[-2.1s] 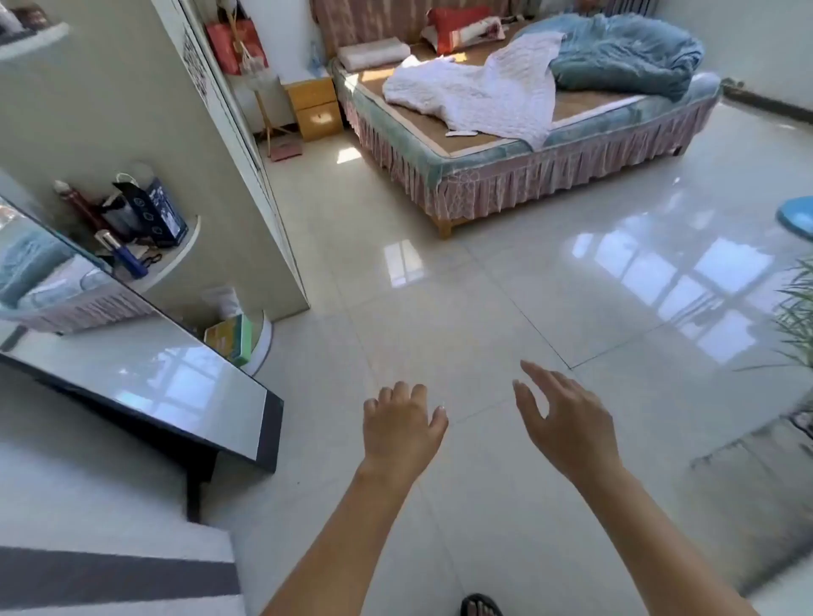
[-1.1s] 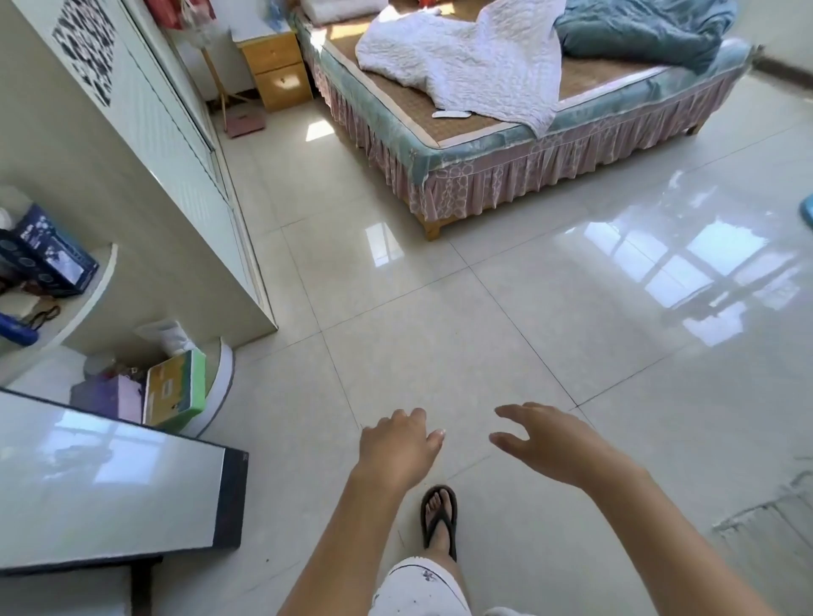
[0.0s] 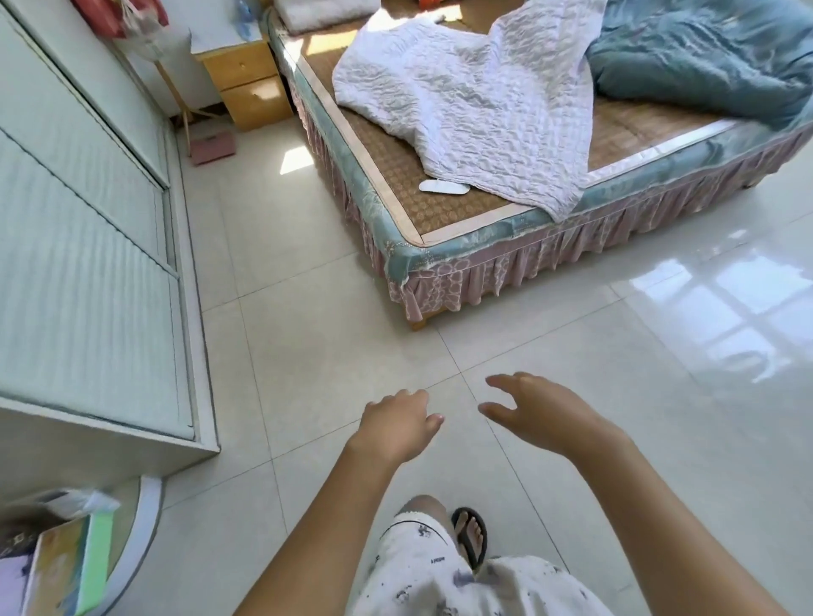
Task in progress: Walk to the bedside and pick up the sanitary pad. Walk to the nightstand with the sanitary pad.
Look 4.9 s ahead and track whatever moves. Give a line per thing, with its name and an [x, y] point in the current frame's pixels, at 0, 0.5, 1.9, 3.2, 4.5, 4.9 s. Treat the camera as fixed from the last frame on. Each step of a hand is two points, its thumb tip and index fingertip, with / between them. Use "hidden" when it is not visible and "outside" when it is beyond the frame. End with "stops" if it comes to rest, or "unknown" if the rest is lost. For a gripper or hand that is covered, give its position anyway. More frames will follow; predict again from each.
floral sanitary pad with white inner side: [443, 187] [443, 187] [443, 187] [456, 184] [285, 99] [248, 75]
left hand: [439, 402]/[423, 395] [458, 226]/[445, 231] [445, 203]/[451, 188] [449, 194]/[451, 188] [275, 82]/[268, 79] [239, 59]/[236, 58]
right hand: [481, 392]/[485, 366] [486, 220]/[490, 216] [469, 200]/[464, 194] [465, 189]/[457, 184] [279, 83]/[280, 79] [236, 47]/[232, 49]

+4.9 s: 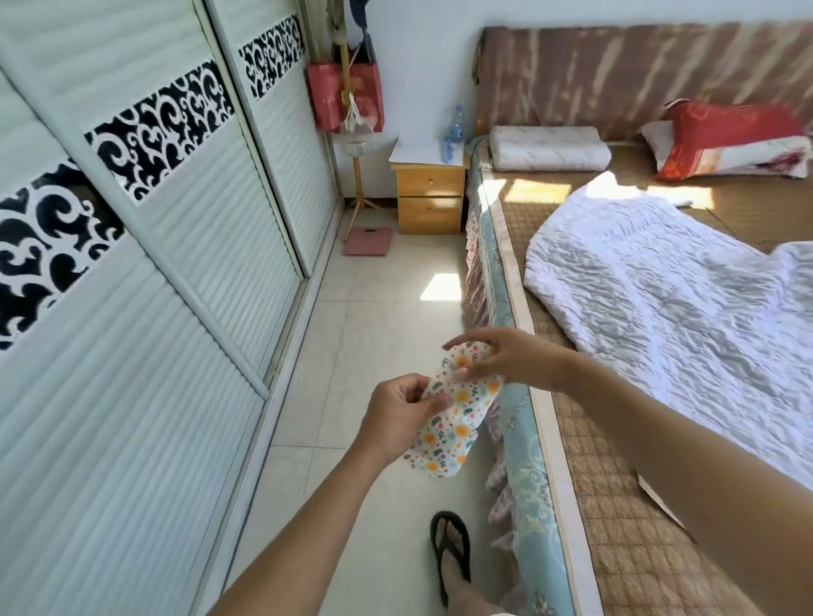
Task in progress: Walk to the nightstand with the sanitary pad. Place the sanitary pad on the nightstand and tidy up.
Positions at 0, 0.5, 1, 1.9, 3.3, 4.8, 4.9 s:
floral sanitary pad with white inner side: [455, 410] [444, 256] [425, 196] [411, 111] [415, 124] [415, 168] [415, 168]
left hand: [454, 400]/[449, 397] [438, 247]/[438, 242] [423, 176]/[423, 176] [405, 98]/[403, 96] [411, 115]/[410, 115] [413, 148]/[415, 138] [415, 143]/[408, 135]
right hand: [457, 378]/[448, 358] [446, 217]/[441, 204] [421, 178]/[416, 170] [412, 95]/[413, 98] [426, 108]/[428, 114] [426, 148]/[422, 140] [425, 145]/[424, 139]

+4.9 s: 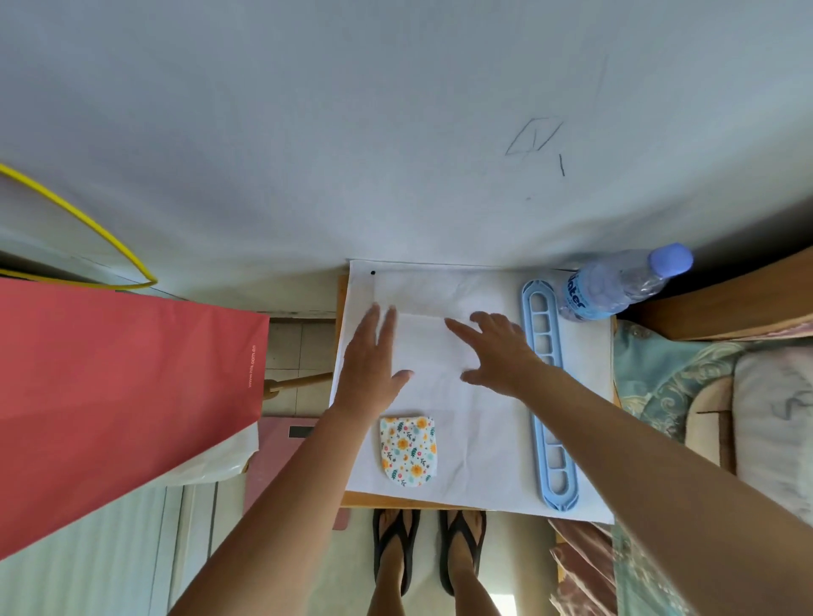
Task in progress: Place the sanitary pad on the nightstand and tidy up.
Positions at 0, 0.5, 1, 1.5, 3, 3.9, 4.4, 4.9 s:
floral sanitary pad with white inner side: [408, 450] [408, 450] [408, 450] [408, 450] [408, 450] [422, 448] [435, 401] [449, 362]
clear plastic hinged box: [427, 340] [432, 382] [413, 399] [412, 410] [447, 350] stops
left hand: [414, 367]/[382, 305] [440, 403]/[411, 349] [438, 425]/[406, 358] [440, 470]/[407, 387] [380, 370]/[378, 361] [415, 448]/[413, 407] [418, 389]/[406, 392] [428, 350]/[409, 355]
right hand: [459, 374]/[450, 316] [475, 428]/[454, 359] [452, 427]/[457, 383] [475, 396]/[489, 377] [448, 294]/[446, 267] [440, 490]/[421, 455] [453, 409]/[459, 403] [472, 358]/[476, 372]

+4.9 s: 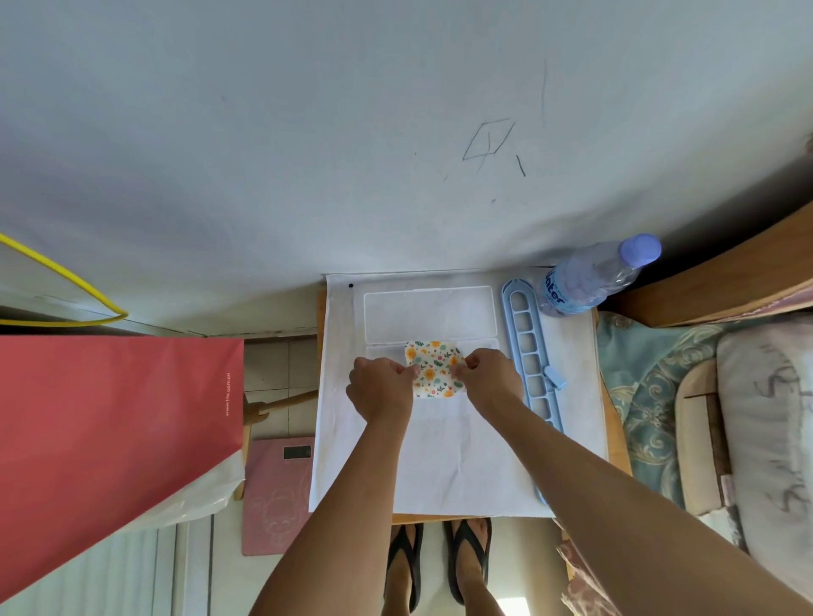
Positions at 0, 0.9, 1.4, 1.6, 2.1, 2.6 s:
clear plastic hinged box: [432, 345] [432, 345] [431, 349] [428, 348] [425, 368] [428, 368]
left hand: [412, 359]/[394, 366] [403, 345]/[381, 342] [372, 310]/[354, 307] [341, 298]/[367, 305] [393, 410]/[391, 375] [402, 456]/[416, 398]
right hand: [457, 364]/[463, 377] [466, 350]/[478, 341] [489, 314]/[496, 308] [507, 287]/[480, 301] [475, 404]/[466, 368] [468, 456]/[445, 399]

